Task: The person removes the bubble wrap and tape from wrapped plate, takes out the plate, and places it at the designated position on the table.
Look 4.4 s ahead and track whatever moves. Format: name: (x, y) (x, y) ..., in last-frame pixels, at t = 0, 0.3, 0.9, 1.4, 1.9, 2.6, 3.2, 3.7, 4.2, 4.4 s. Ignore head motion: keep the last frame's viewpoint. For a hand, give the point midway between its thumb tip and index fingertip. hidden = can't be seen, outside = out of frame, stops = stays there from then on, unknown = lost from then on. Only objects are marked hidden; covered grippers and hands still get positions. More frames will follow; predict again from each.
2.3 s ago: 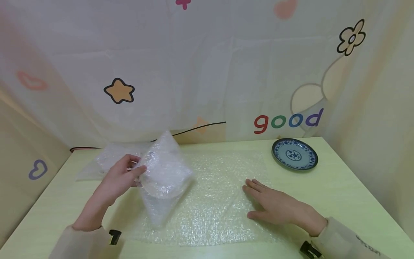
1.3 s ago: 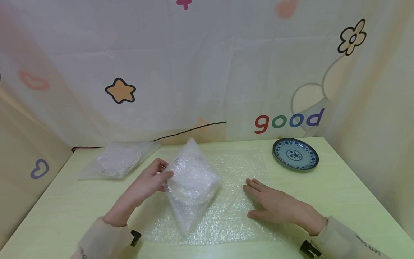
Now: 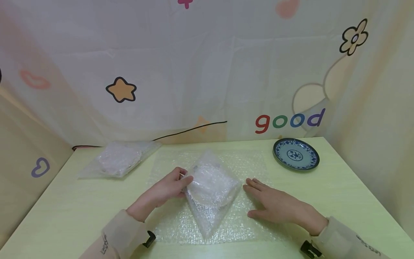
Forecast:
left hand: (194, 174) (194, 176) (193, 181) (198, 178) (205, 183) (209, 187) unknown

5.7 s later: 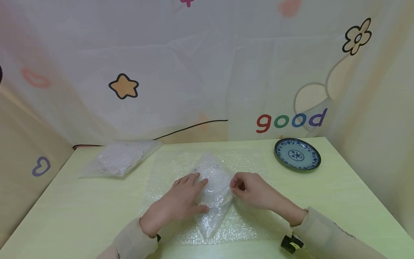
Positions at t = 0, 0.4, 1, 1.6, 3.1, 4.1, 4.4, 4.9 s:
left hand: (211, 189) (210, 186) (212, 188) (212, 188) (205, 174) (196, 164) (194, 162) (187, 160)
right hand: (233, 186) (233, 186) (232, 186) (232, 179) (234, 177) (231, 178) (229, 179) (229, 183)

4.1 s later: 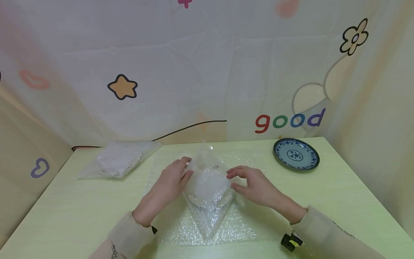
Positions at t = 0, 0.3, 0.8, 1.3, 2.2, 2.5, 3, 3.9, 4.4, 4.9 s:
clear bubble wrap sheet: (208, 190) (208, 189) (207, 189) (206, 189) (207, 191) (206, 191) (205, 191) (201, 193) (200, 194) (197, 194)
left hand: (195, 164) (192, 162) (186, 161) (181, 157) (206, 171) (205, 170) (203, 171) (195, 181) (188, 185) (182, 191)

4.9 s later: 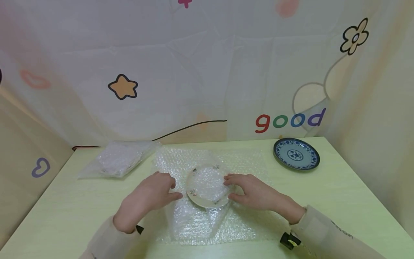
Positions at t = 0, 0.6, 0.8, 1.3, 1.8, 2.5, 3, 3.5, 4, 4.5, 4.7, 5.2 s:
left hand: (182, 190) (176, 196) (174, 197) (171, 198) (179, 194) (186, 193) stops

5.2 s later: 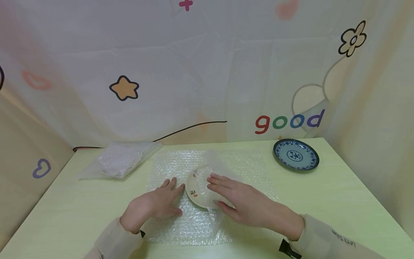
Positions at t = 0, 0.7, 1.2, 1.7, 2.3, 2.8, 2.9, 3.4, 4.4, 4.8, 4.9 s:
clear bubble wrap sheet: (199, 195) (202, 193) (204, 193) (205, 193) (207, 194) (208, 194) (209, 194) (210, 193) stops
right hand: (213, 192) (226, 176) (232, 170) (236, 168) (238, 168) (239, 172) (240, 173) (241, 174) (251, 179) (255, 182) (256, 183)

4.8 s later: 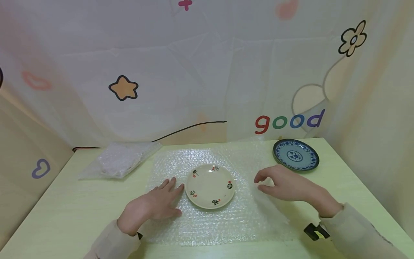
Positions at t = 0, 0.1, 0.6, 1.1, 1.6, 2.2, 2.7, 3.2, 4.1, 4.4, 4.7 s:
right hand: (255, 183) (256, 184) (257, 188) (255, 188) (255, 195) (255, 200) (254, 201) unknown

